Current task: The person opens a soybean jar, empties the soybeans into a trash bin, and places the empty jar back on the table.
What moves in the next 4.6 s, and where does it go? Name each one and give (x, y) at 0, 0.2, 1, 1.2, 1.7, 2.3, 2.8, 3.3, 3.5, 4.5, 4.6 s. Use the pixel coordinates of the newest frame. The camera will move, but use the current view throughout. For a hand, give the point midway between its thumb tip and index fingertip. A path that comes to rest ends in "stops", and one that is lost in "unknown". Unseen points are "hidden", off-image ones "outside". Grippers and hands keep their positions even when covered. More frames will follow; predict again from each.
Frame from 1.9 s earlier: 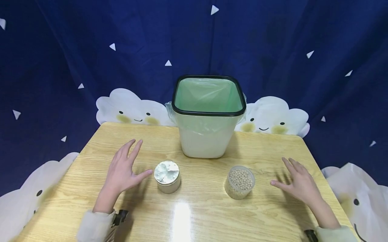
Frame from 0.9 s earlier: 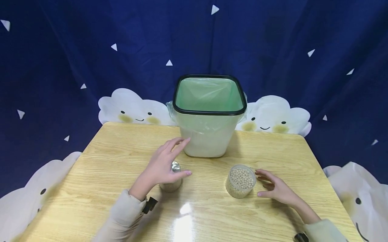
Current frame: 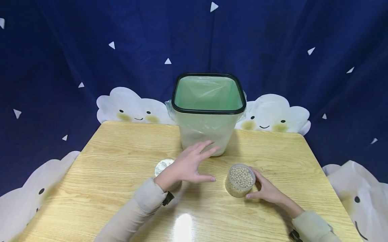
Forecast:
clear round plastic lid: (241, 176) (241, 176) (238, 177) (238, 175) (231, 179) (228, 175) (228, 178) stops
left hand: (220, 163) (225, 166) (232, 171) (233, 172) (238, 180) (236, 175) (233, 180) (234, 181) (234, 182) (235, 177) (235, 181)
right hand: (247, 180) (245, 180) (240, 179) (240, 179) (237, 181) stops

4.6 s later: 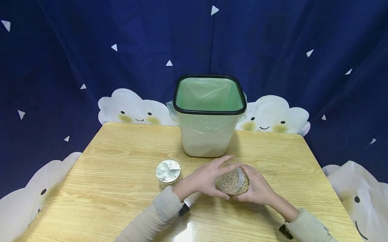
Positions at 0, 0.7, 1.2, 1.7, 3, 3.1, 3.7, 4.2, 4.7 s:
clear plastic soybean jar: (238, 182) (239, 180) (250, 176) (255, 174) (257, 173) stops
clear round plastic lid: (229, 179) (227, 175) (217, 172) (217, 181) (215, 184) stops
left hand: (236, 180) (233, 175) (224, 172) (222, 181) (219, 172) (218, 170) (215, 157) (206, 136) (192, 113)
right hand: (237, 180) (238, 180) (251, 177) (256, 175) (258, 175) stops

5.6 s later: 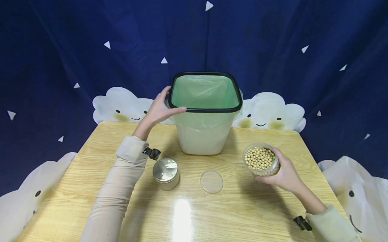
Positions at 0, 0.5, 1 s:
clear plastic soybean jar: (261, 160) (269, 139) (276, 112)
right hand: (261, 161) (269, 140) (273, 113)

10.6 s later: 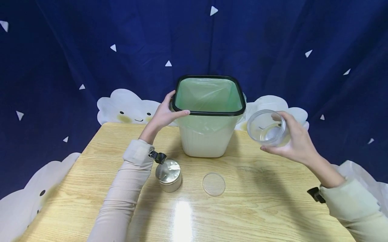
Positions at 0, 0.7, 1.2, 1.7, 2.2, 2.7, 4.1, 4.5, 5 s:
clear plastic soybean jar: hidden (265, 150) (256, 166) (251, 173) stops

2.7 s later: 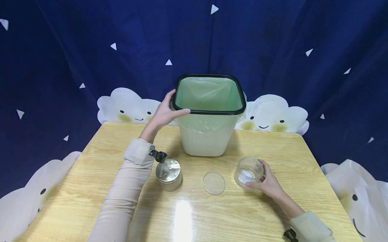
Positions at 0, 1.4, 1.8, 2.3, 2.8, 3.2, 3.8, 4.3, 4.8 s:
right hand: (254, 171) (255, 158) (246, 157) (228, 160) (208, 163) (195, 165) (181, 167) (175, 170) (171, 173)

